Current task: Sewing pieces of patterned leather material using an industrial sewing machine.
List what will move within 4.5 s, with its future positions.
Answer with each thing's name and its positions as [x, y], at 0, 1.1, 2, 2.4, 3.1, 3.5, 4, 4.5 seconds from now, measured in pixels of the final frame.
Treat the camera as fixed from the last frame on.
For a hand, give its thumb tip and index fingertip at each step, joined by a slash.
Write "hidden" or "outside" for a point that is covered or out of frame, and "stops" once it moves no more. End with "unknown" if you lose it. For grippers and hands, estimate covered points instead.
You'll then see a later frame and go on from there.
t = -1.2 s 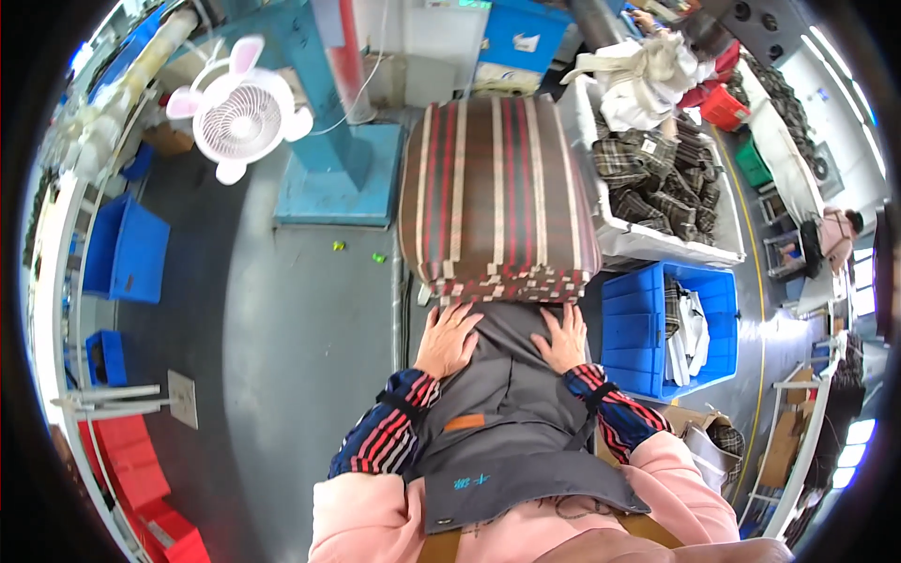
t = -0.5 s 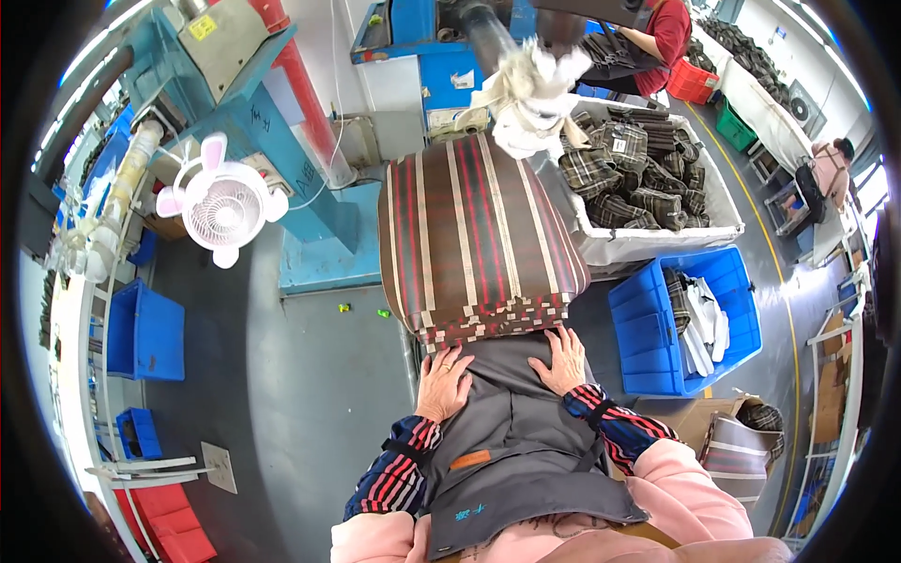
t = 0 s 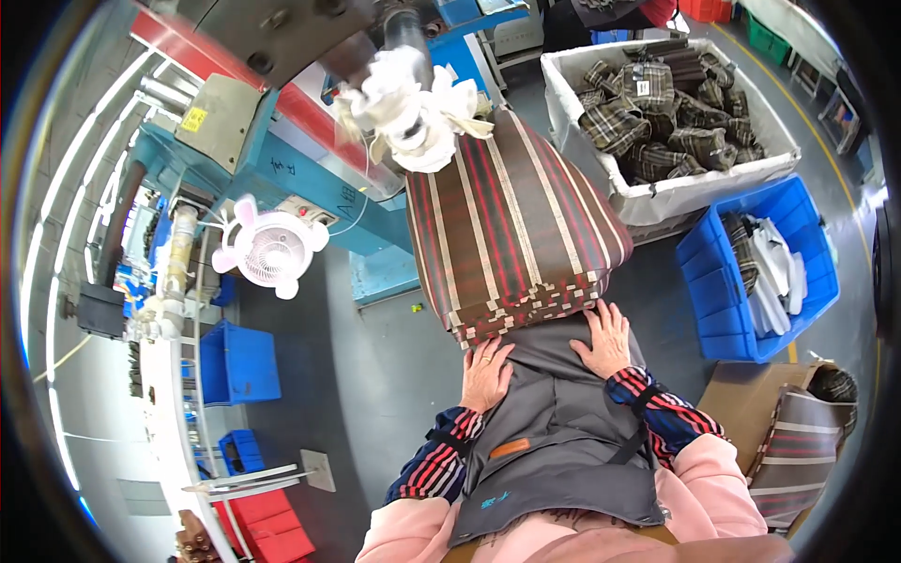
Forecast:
brown striped leather sheet: [507, 214] [507, 214] [507, 214] [491, 215] [476, 238] [531, 293] [543, 283] [534, 290]
left hand: [510, 368]/[510, 346] [421, 329]/[422, 328] [440, 269]/[448, 276] [434, 269]/[439, 281] [410, 295]/[416, 308] [465, 386]/[465, 374] [444, 307]/[439, 307] [441, 369]/[440, 379]
right hand: [576, 344]/[590, 310] [589, 338]/[601, 305] [592, 336]/[603, 305] [594, 334]/[605, 303] [598, 332]/[607, 304] [658, 297]/[639, 307] [650, 282]/[645, 278] [623, 241]/[628, 229]

